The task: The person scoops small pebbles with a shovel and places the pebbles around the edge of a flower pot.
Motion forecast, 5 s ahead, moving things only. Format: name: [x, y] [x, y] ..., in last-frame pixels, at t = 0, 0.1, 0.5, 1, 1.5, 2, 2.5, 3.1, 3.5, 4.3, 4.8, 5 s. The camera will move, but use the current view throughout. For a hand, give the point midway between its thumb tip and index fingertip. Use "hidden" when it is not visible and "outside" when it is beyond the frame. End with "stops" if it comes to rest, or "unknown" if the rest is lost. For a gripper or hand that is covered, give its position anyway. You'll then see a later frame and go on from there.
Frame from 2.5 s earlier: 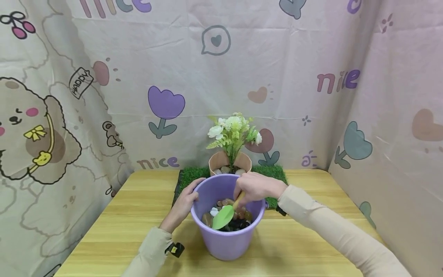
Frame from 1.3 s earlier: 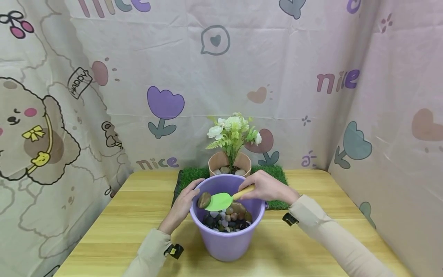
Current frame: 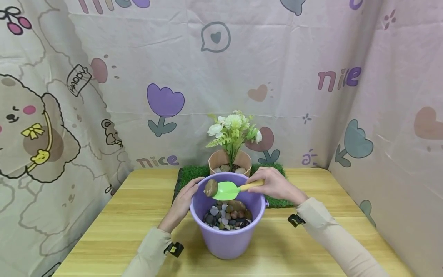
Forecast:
green shovel with wooden handle: [234, 190] [235, 188] [241, 180] [241, 164] [239, 167] [235, 168] [233, 164] [235, 165] [235, 167] [241, 180] [239, 189] [241, 195]
rounded brown stone: [211, 188] [212, 187] [217, 176] [224, 162] [225, 166] [220, 167] hidden hidden hidden [219, 163] stops
right hand: [242, 190] [244, 189] [249, 181] [248, 165] [241, 168] [236, 171] [237, 169] [239, 169] [241, 172] [249, 185] [245, 192] [246, 196]

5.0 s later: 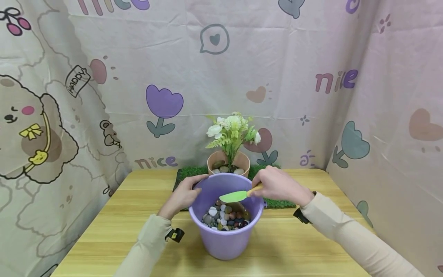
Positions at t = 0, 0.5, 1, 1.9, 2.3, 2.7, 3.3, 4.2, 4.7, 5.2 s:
green shovel with wooden handle: [240, 195] [244, 204] [242, 209] [237, 202] [236, 198] [235, 194] [235, 192] [243, 185] [246, 174] [241, 168]
long flat brown stone: [236, 207] [236, 207] [233, 204] [227, 198] [221, 195] [218, 190] [215, 186] [224, 177] [228, 166] [225, 162]
right hand: [245, 196] [247, 202] [249, 208] [243, 206] [241, 203] [240, 198] [242, 196] [253, 192] [255, 181] [248, 171]

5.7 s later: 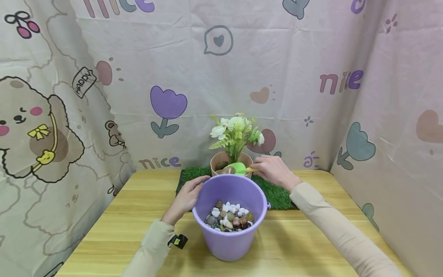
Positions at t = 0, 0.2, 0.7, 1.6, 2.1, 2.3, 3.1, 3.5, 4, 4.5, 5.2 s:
green shovel with wooden handle: [241, 168] [239, 168] [237, 167] [242, 165] [248, 175] [250, 180] [248, 214] [247, 203] [241, 211] [243, 210] [243, 204]
right hand: [248, 172] [248, 170] [247, 168] [253, 169] [255, 179] [255, 184] [253, 208] [253, 200] [248, 207] [250, 206] [247, 203]

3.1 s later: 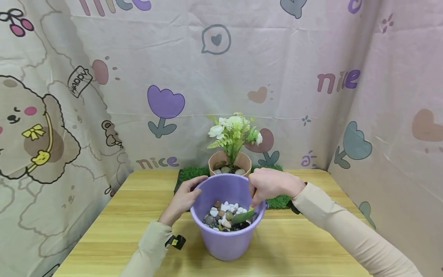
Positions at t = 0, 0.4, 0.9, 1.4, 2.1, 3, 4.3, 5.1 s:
green shovel with wooden handle: [246, 214] [245, 202] [240, 210] [242, 210] [242, 204] [240, 202] [233, 189] [243, 187]
gray and orange pebble pair: hidden hidden hidden hidden hidden [230, 199] [218, 189] [230, 184]
right hand: [252, 208] [251, 200] [247, 206] [249, 206] [245, 203] [244, 205] [243, 192] [254, 191]

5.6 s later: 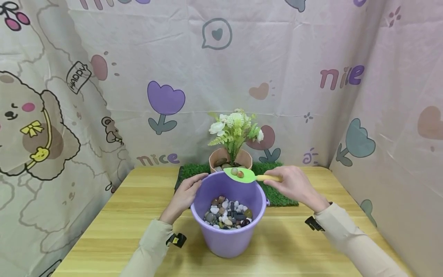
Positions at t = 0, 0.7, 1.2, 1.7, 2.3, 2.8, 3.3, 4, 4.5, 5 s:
green shovel with wooden handle: [251, 177] [256, 167] [258, 163] [258, 161] [258, 160] [257, 159] [253, 163] [244, 176] [234, 194] [232, 199]
gray and orange pebble pair: [237, 173] [246, 164] [248, 159] [249, 158] [246, 157] hidden hidden hidden hidden hidden
right hand: [261, 181] [264, 170] [264, 166] [263, 164] [261, 164] [261, 163] [258, 165] [252, 180] [244, 196] [240, 201]

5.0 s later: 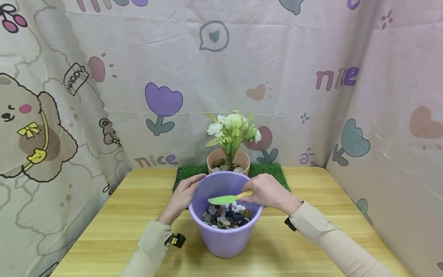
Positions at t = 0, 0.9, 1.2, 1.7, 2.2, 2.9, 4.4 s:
brown and tan pebble pair: [218, 206] [218, 206] [218, 200] [219, 198] [213, 194] [207, 191] [217, 189]
right hand: [238, 200] [237, 203] [237, 202] [236, 200] [237, 196] [237, 192] [242, 192]

